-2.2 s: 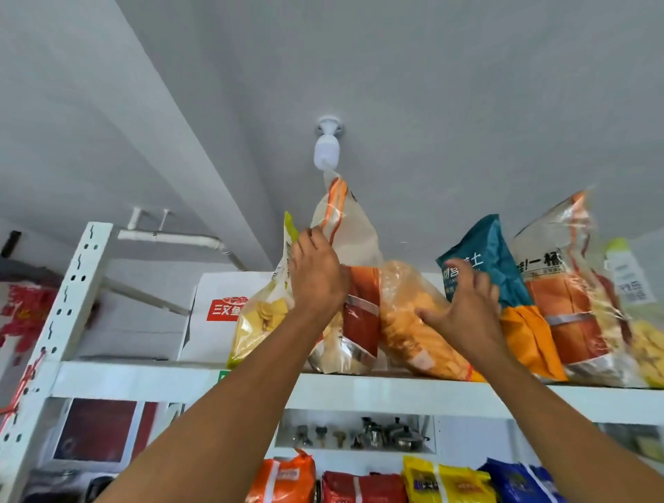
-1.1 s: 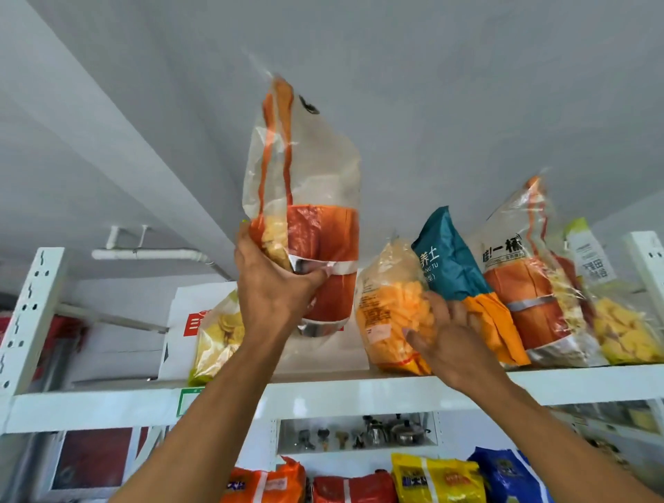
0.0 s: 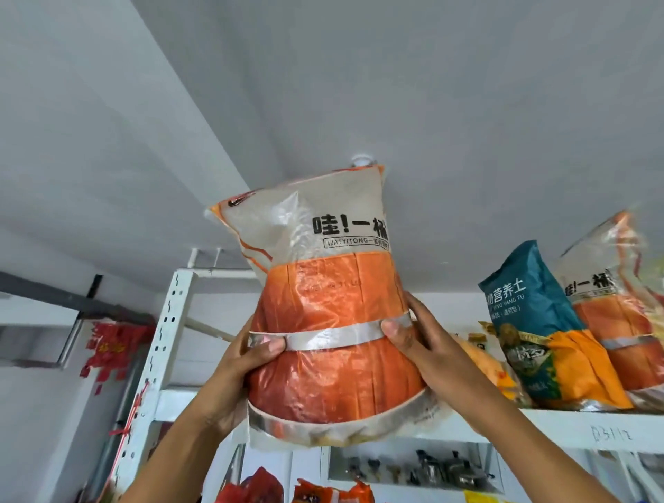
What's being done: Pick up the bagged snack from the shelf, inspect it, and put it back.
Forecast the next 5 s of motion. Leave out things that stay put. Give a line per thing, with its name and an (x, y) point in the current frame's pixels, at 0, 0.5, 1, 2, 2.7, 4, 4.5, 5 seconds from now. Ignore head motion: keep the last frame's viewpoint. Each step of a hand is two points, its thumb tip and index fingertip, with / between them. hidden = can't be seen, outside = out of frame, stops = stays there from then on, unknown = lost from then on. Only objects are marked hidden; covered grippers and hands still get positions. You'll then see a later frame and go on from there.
large snack bag with orange barrel print: (327, 306) (397, 245) (393, 282) (423, 241) (391, 360) (432, 350) (500, 348) outside
left hand: (295, 351)/(290, 315) (394, 337)/(348, 247) (329, 295)/(303, 269) (417, 360)/(362, 259) (335, 342)/(347, 317) (436, 439)/(392, 362) (476, 448)/(477, 382) (419, 484)/(382, 416)
right hand: (382, 319)/(388, 282) (352, 310)/(414, 249) (418, 322)/(425, 296) (374, 331)/(442, 274) (459, 373)/(429, 336) (381, 434)/(426, 325) (507, 368)/(566, 322) outside/(509, 473)

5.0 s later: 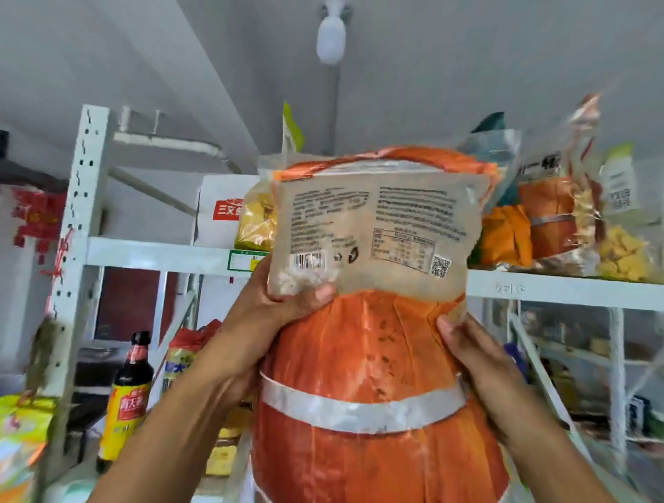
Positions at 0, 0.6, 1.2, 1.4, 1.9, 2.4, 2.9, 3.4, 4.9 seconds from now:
large snack bag with orange barrel print: (373, 332) outside (359, 267) (438, 134) (427, 88) (433, 166) (436, 192) (434, 190) (441, 190)
clear bag of orange snacks: hidden hidden hidden hidden (372, 233) (388, 214) (401, 206) (392, 201) (330, 212)
green and white bag of yellow chips: (261, 202) (261, 202) (261, 202) (261, 202) (261, 202) (261, 202) (261, 202) (261, 202) (120, 126)
left hand: (340, 296)/(317, 254) outside (334, 225)/(317, 204) (399, 64)/(381, 100) (368, 187)/(344, 228) (384, 200)/(343, 181) (404, 213)/(383, 164) (408, 213)/(380, 165) (181, 242)/(92, 141)
right hand: (432, 323)/(421, 298) outside/(283, 492) (493, 323)/(434, 228) (502, 144)/(508, 109) (438, 110)/(486, 42) (441, 171)/(477, 138) (456, 203)/(477, 181) (443, 202)/(464, 176) (343, 253)/(328, 234)

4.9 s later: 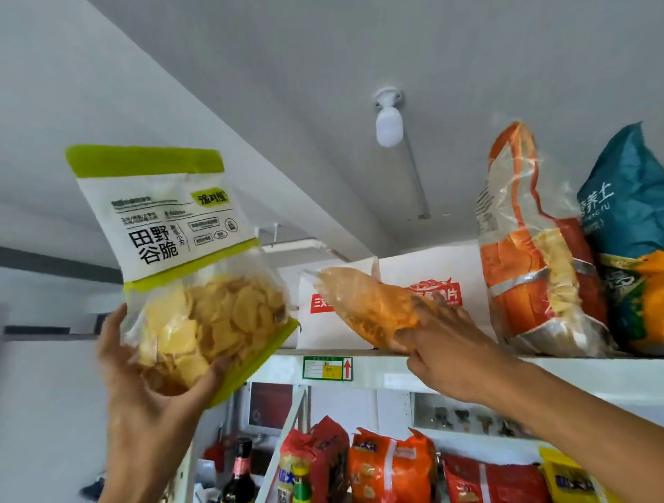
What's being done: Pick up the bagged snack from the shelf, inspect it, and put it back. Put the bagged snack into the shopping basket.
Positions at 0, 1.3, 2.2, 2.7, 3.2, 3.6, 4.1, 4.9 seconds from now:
clear bag of orange snacks: (379, 308) (361, 309) stops
green and white bag of yellow chips: (187, 275) (458, 399) outside outside outside outside outside outside
left hand: (224, 371)/(144, 305) outside/(379, 382) (506, 338)/(485, 388) (428, 357)/(398, 346) (468, 407)/(446, 408) (544, 382)/(556, 374) (424, 495)/outside outside
right hand: (410, 350)/(391, 326) (467, 329)/(460, 301) (487, 364)/(464, 372) unknown

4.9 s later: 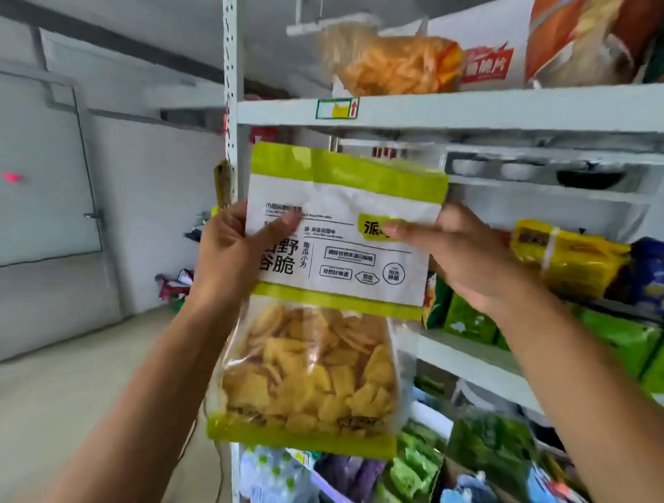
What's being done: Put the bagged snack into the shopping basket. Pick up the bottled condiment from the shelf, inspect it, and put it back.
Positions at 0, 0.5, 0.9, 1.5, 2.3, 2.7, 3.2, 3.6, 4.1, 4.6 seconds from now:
green and white bag of yellow chips: (327, 301) outside outside outside hidden hidden hidden hidden hidden hidden
tall soy sauce bottle with black cap: (269, 228) (269, 228) (269, 228) (269, 228) (269, 228) (269, 228) (270, 222) (274, 212) (279, 213) (272, 212)
left hand: (299, 221)/(299, 214) outside outside outside (264, 270)/(262, 256) (260, 249)/(256, 232) (281, 246)/(263, 228) (270, 235)/(253, 215) (245, 210)/(267, 236) (234, 206)/(258, 229)
right hand: (374, 231)/(380, 215) outside outside outside (280, 255)/(275, 237) (268, 220)/(265, 205) (268, 179)/(274, 183) (304, 169)/(300, 181) (315, 182)/(315, 180) (318, 178)/(314, 188)

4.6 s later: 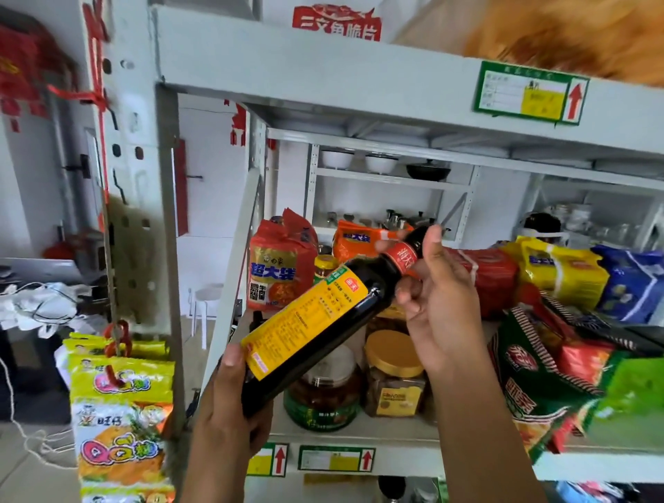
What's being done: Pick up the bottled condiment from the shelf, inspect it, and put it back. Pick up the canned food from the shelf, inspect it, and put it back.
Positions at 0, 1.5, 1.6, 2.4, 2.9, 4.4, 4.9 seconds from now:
tall soy sauce bottle with black cap: (322, 319) (258, 316) (259, 314) (253, 329) stops
small sauce bottle with yellow cap: (325, 265) (325, 265) (311, 306) (487, 316) (517, 396) (321, 303) (318, 306)
left hand: (234, 348)/(268, 362) (274, 378)/(248, 340) (273, 378)/(244, 334) (445, 449)/(376, 337) (334, 378)/(380, 422) (338, 430)/(317, 371) (337, 441)/(286, 377)
right hand: (429, 231)/(399, 246) (312, 238)/(329, 230) (303, 272)/(320, 271) (510, 248)/(485, 280) (541, 271)/(476, 284) (319, 253)/(333, 262) (310, 315)/(328, 280)

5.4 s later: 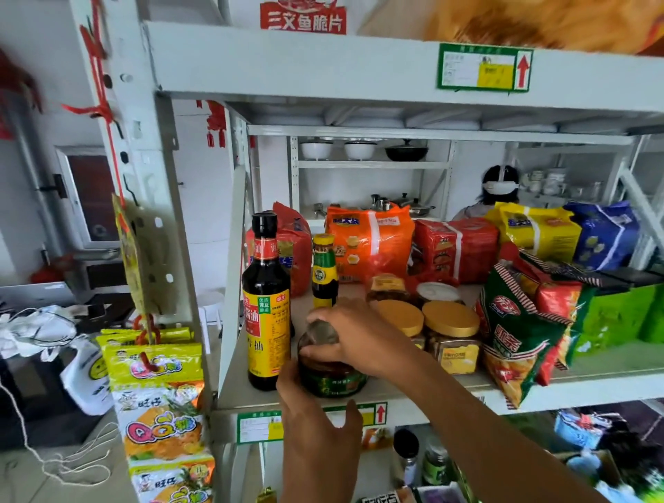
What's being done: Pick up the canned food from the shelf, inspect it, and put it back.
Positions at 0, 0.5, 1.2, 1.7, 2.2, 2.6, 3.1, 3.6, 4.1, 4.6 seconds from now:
glass jar with green label and silver lid: (332, 361) (355, 317) (402, 303) (386, 293) (397, 294) (406, 289) (363, 301) (355, 343) (332, 327) (333, 350)
left hand: (356, 411)/(305, 355) (411, 374)/(309, 284) (353, 300)/(352, 265) (373, 326)/(326, 248) (378, 318)/(367, 241) (413, 317)/(354, 239) (413, 345)/(332, 271) (325, 329)/(347, 308) (329, 386)/(328, 372) (329, 371)/(332, 358)
right hand: (303, 351)/(306, 322) (342, 257)/(335, 269) (445, 269)/(396, 284) (400, 329)/(406, 229) (376, 345)/(395, 242) (465, 276)/(359, 288) (417, 297)/(404, 242) (330, 301)/(323, 308) (308, 317)/(331, 301) (345, 328)/(345, 293)

